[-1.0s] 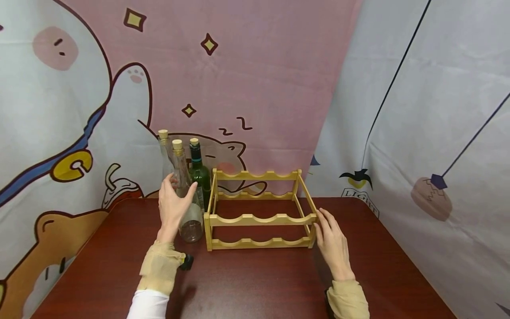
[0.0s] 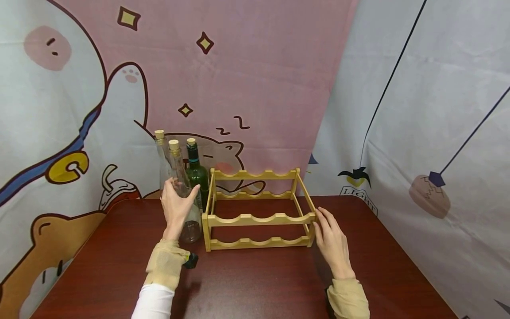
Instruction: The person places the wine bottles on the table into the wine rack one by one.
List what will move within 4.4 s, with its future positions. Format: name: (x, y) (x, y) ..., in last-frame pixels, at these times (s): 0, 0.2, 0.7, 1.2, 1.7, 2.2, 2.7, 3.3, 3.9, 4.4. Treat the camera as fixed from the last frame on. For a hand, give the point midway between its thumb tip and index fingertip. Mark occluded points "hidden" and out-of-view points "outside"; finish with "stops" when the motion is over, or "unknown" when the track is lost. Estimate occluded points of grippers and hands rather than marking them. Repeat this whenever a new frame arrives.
clear glass wine bottle with cork: (183, 197) (183, 197) (185, 197) (185, 199) (183, 202) (184, 206) (188, 210) (199, 214) (212, 222) (226, 228)
left hand: (188, 183) (188, 183) (188, 184) (189, 186) (186, 190) (187, 193) (193, 199) (208, 208) (225, 215) (241, 220)
right hand: (318, 218) (318, 218) (318, 218) (319, 218) (318, 218) (318, 218) (318, 217) (317, 217) (306, 214) (293, 214)

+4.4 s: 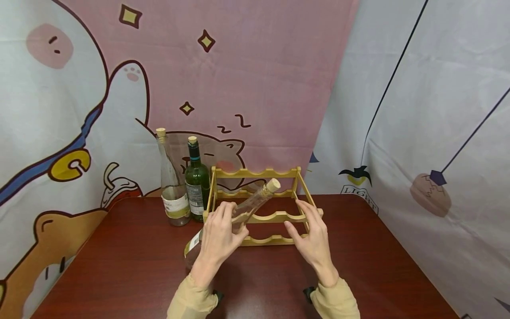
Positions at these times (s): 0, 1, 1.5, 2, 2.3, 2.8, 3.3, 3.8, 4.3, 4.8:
clear glass wine bottle with cork: (227, 226) (248, 240) (255, 243) (260, 246) (263, 247) (265, 248) (270, 246) (282, 242) (288, 241) (289, 241)
left hand: (242, 218) (263, 233) (272, 237) (276, 241) (279, 243) (280, 243) (289, 244) (284, 244) (275, 244) (273, 244)
right hand: (293, 212) (291, 214) (294, 216) (299, 222) (304, 223) (305, 222) (314, 222) (330, 220) (341, 219) (343, 220)

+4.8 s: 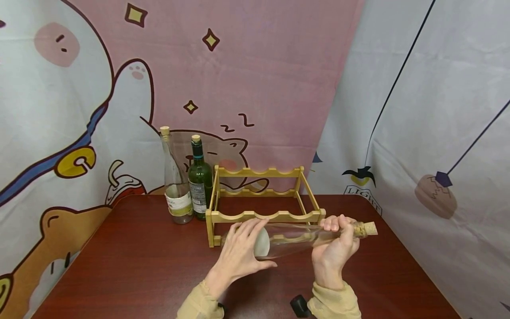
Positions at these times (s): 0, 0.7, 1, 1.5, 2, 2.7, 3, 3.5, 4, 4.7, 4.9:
clear glass wine bottle with cork: (292, 240) (288, 238) (285, 236) (275, 230) (269, 230) (270, 237) (272, 242) (273, 248) (275, 251) (278, 254) (280, 256)
left hand: (275, 244) (269, 241) (267, 241) (257, 235) (255, 235) (256, 240) (257, 244) (257, 248) (259, 250) (261, 252) (262, 254)
right hand: (346, 220) (343, 218) (338, 212) (310, 222) (306, 245) (305, 236) (306, 237) (304, 243) (306, 254) (313, 260) (315, 263)

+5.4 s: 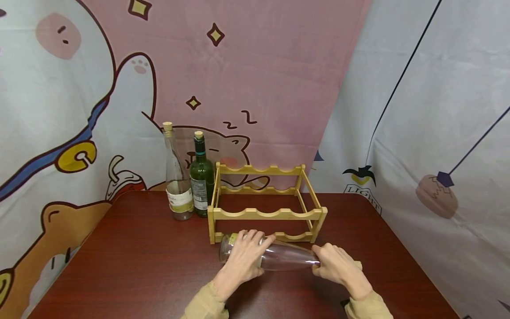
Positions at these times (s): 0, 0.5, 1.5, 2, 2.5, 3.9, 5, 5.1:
clear glass wine bottle with cork: (288, 257) (293, 259) (305, 256) (312, 259) (319, 262) (327, 264) (313, 249) (312, 247)
left hand: (272, 257) (281, 259) (251, 215) stops
right hand: (322, 266) (329, 272) (345, 283) (352, 291) (357, 297) (360, 306) (338, 288) (336, 286)

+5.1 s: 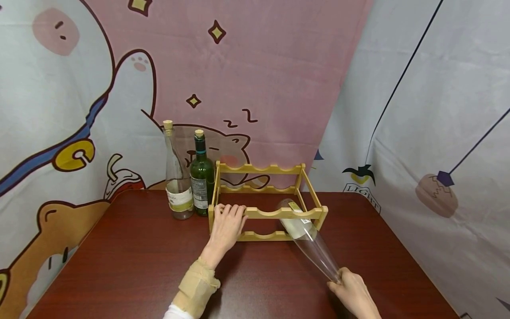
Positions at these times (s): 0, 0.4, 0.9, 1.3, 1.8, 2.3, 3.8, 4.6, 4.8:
clear glass wine bottle with cork: (313, 246) (307, 239) (304, 231) (302, 227) (300, 224) (297, 221) (293, 216) stops
right hand: (337, 285) (329, 277) (322, 271) (317, 265) (311, 258) (305, 251) (298, 239) (296, 235) (296, 236)

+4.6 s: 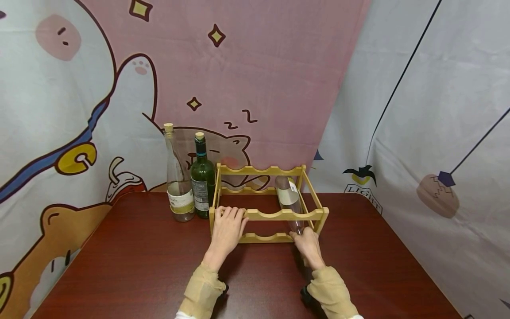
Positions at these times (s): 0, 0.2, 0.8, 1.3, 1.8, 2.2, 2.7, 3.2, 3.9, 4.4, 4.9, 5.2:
right hand: (297, 237) (297, 238) (299, 233) (300, 234) (304, 240) (304, 247) stops

